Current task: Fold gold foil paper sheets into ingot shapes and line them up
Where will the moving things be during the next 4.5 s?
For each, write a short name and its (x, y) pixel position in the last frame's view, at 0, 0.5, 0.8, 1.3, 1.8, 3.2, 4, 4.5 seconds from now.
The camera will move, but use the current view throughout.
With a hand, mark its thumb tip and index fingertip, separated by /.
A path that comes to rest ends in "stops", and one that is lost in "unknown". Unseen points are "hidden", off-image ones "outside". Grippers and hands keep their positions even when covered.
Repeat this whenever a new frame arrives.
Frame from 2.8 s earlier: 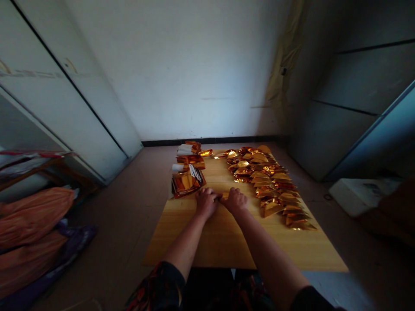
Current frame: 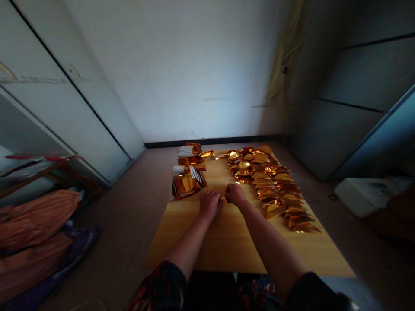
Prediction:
right hand: (229, 195)/(227, 193) (234, 195)/(231, 194) (238, 194)/(235, 194) (237, 200)/(234, 200) (234, 198)/(234, 201) stops

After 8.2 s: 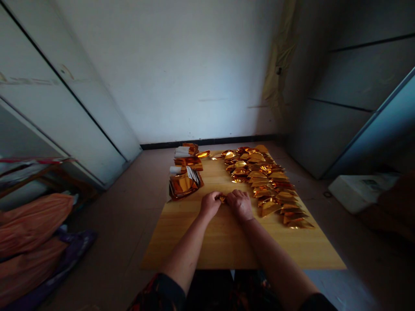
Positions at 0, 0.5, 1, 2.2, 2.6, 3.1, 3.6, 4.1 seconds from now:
left hand: (218, 201)/(223, 194) (215, 197)/(217, 196) (216, 199)/(218, 200) (213, 198)/(213, 190) (215, 196)/(217, 192) (221, 195)/(215, 185) (223, 199)/(214, 182) (223, 198)/(214, 182)

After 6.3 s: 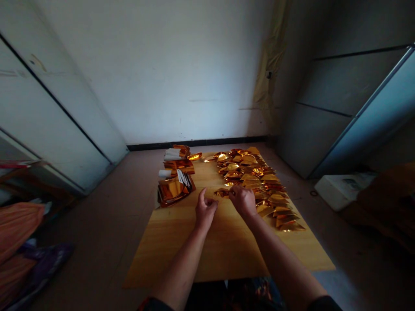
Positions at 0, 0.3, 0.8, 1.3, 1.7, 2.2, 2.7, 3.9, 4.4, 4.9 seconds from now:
gold foil paper ingot: (223, 193) (247, 166) (251, 158) hidden hidden hidden hidden hidden hidden hidden
gold foil sheet with white back: hidden hidden hidden hidden hidden (175, 183) (175, 180) (204, 197) (213, 215) (217, 223)
left hand: (217, 201)/(207, 189) (217, 204)/(211, 191) (217, 205)/(213, 194) (213, 202)/(213, 198) (182, 193)/(178, 191) (181, 183)/(183, 184) (181, 181)/(181, 186) (205, 207)/(201, 205) (217, 231)/(215, 225) (202, 238)/(215, 225)
right hand: (233, 191)/(231, 193) (248, 165)/(248, 167) (248, 160)/(249, 161) (228, 192)/(225, 195) (225, 202)/(224, 207) (225, 202)/(223, 206) (224, 202)/(223, 206) (218, 212)/(212, 200) (221, 195)/(224, 185) (218, 203)/(216, 196)

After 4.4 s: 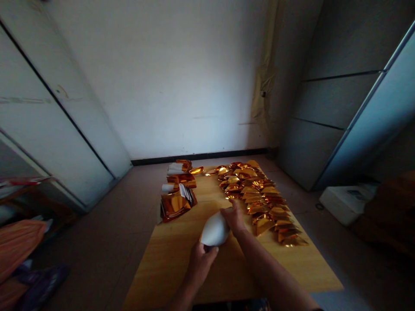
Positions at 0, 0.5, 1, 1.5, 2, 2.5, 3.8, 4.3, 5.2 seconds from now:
gold foil sheet with white back: (215, 230) (219, 239) (216, 226) (218, 225) (217, 226) (215, 225) stops
left hand: (218, 247)/(216, 241) (204, 256)/(217, 241) (211, 237)/(216, 233) (212, 229)/(209, 213) (212, 232)/(212, 227) (209, 235)/(211, 232) (209, 233)/(208, 226) stops
right hand: (223, 209)/(226, 198) (219, 218)/(218, 210) (230, 239)/(222, 227) unknown

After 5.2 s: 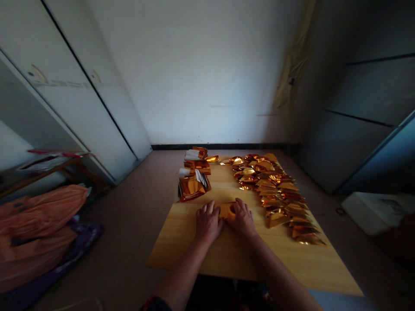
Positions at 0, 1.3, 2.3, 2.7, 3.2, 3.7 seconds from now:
left hand: (221, 218)/(221, 209) (220, 215)/(220, 209) (220, 205)/(216, 207) (220, 205)/(216, 206) (219, 206)/(220, 207) (221, 212)/(220, 210)
right hand: (230, 218)/(231, 211) (232, 218)/(231, 216) (234, 207)/(234, 207) (234, 207)/(234, 207) (235, 205)/(234, 207) (228, 211)/(233, 208)

